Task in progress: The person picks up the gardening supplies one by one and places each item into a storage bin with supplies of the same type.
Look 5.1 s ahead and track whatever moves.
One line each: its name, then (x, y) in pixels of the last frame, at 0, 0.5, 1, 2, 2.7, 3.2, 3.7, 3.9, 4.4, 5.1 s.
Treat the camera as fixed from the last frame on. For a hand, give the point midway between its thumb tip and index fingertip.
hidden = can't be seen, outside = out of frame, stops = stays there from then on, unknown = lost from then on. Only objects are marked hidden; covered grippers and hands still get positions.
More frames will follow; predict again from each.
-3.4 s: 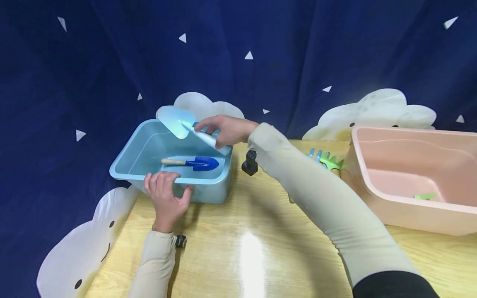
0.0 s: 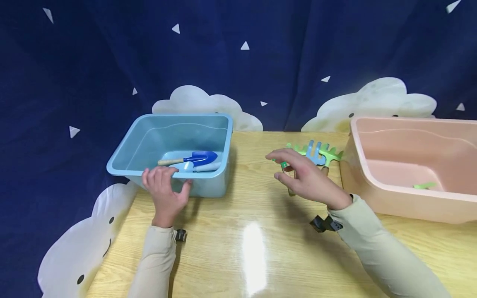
left hand: (185, 174) (185, 174) (184, 174) (188, 175) (264, 168) (288, 168) (286, 167) (284, 163) (284, 162) (281, 170)
right hand: (272, 165) (277, 172) (281, 187) (330, 196) (431, 182) (449, 180) (436, 188) (433, 191) (459, 194) (454, 197)

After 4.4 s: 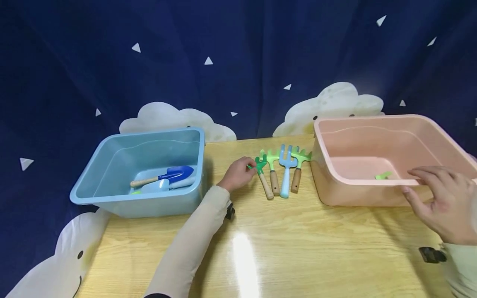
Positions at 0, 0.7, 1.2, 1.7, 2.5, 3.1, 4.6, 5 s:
left hand: (259, 168) (257, 177) (262, 184) (261, 179) (259, 176) stops

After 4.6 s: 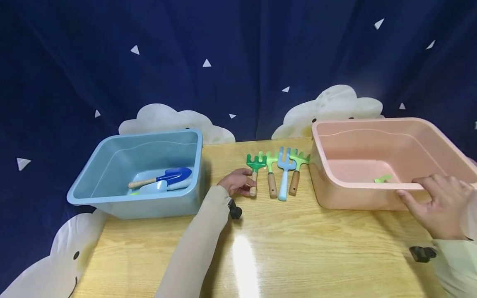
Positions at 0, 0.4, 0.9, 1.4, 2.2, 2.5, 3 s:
dark green rake with wooden handle: (255, 174) (255, 174) (253, 169) (256, 157) (268, 141) (274, 129) (294, 120)
left hand: (257, 179) (257, 178) (254, 173) (258, 163) (271, 146) (275, 136) (291, 127)

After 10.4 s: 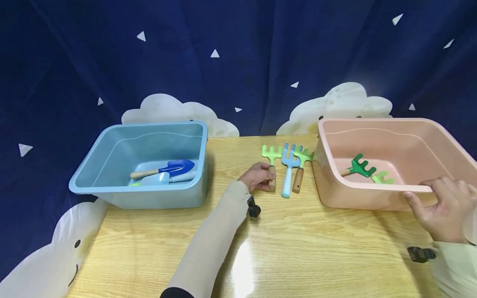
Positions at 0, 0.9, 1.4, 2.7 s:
light green rake with wooden handle: (272, 166) (266, 148) (269, 135) (327, 124)
left hand: (275, 171) (268, 155) (272, 142) (319, 131)

